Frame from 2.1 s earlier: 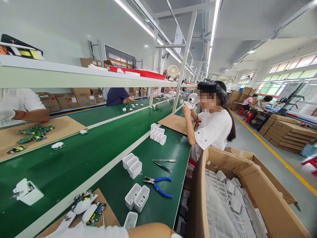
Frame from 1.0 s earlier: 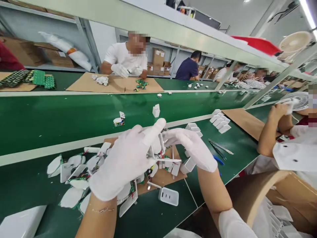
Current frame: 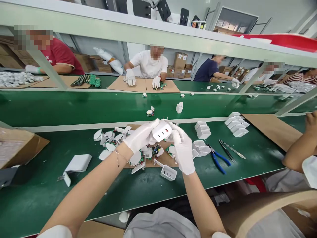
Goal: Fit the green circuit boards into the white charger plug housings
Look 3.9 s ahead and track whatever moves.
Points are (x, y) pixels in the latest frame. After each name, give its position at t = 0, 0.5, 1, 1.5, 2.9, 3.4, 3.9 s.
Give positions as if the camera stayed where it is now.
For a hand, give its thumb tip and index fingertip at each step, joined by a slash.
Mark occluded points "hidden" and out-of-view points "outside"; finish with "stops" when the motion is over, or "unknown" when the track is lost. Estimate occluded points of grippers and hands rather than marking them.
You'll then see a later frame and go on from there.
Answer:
white charger with open plug cover: (161, 131) (160, 125) (132, 105) (169, 110) stops
green circuit board with wired plug cover: hidden hidden hidden hidden (185, 133) (210, 170) (225, 172)
left hand: (161, 119)/(162, 127) (155, 114)/(159, 119) (136, 108)/(132, 109) (149, 117)/(145, 118) (188, 133)/(187, 128) unknown
right hand: (172, 130)/(167, 124) (181, 135)/(179, 126) (197, 130)/(193, 128) (193, 136)/(189, 134) (176, 139)/(177, 129) (222, 164)/(196, 155) (242, 175)/(227, 159)

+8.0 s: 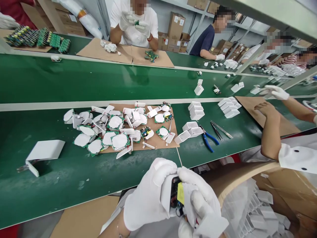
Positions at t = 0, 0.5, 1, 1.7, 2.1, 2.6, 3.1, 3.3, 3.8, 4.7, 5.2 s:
white charger housing: (167, 194) (163, 185) (165, 182) (165, 174) (165, 164) (171, 163) (169, 167) (166, 167) (164, 168) (161, 171) (158, 170)
green circuit board with wired plug cover: hidden (172, 186) (170, 183) (168, 174) (168, 163) (171, 162) (170, 166) (167, 167) (165, 167) (162, 170) (158, 170)
left hand: (185, 202)/(179, 171) (174, 183)/(175, 165) (174, 186)/(173, 166) (176, 180)/(174, 158) (171, 162)/(174, 149) (178, 165)/(180, 150) (176, 169)/(176, 153) (173, 167)/(173, 152) (176, 174)/(172, 156) (169, 176)/(169, 157) (165, 169)/(166, 155)

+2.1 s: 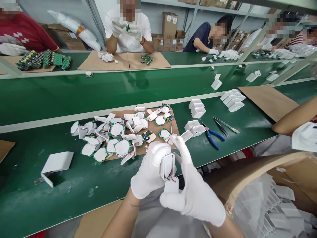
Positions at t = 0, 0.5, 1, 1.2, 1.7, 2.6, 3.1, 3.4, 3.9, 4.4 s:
white charger housing: (166, 167) (171, 167) (169, 171) (168, 171) (165, 172) (163, 175) (159, 175) (159, 172) (159, 173) (163, 175)
green circuit board with wired plug cover: (168, 167) (172, 165) (170, 170) (169, 170) (166, 171) (163, 174) (159, 174) (159, 171) (160, 172) (164, 174)
left hand: (173, 165)/(173, 152) (180, 168)/(178, 153) (178, 172)/(175, 156) (175, 170)/(173, 155) (178, 177)/(172, 159) (171, 179)/(170, 160) (167, 173)/(166, 159) (165, 169)/(162, 154) (162, 165)/(162, 155) (166, 168)/(168, 161)
right hand: (164, 188)/(178, 137) (165, 172)/(168, 136) (163, 168)/(166, 138) (166, 164)/(163, 142) (158, 181)/(162, 140) (158, 172)/(160, 145) (166, 160)/(159, 143) (169, 173)/(163, 169) (170, 175)/(163, 179) (166, 174)/(165, 144)

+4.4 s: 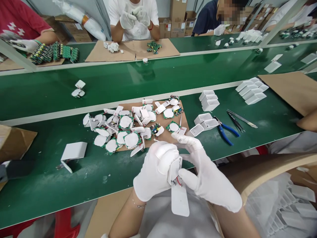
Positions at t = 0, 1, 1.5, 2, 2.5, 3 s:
left hand: (177, 163)/(179, 156) (177, 165)/(177, 156) (180, 165)/(178, 152) (180, 165)/(180, 151) (181, 163)/(182, 150) (180, 167)/(182, 153)
right hand: (177, 169)/(175, 138) (177, 160)/(168, 142) (175, 156)/(170, 139) (172, 154)/(168, 139) (175, 153)/(171, 140) (175, 154)/(173, 143)

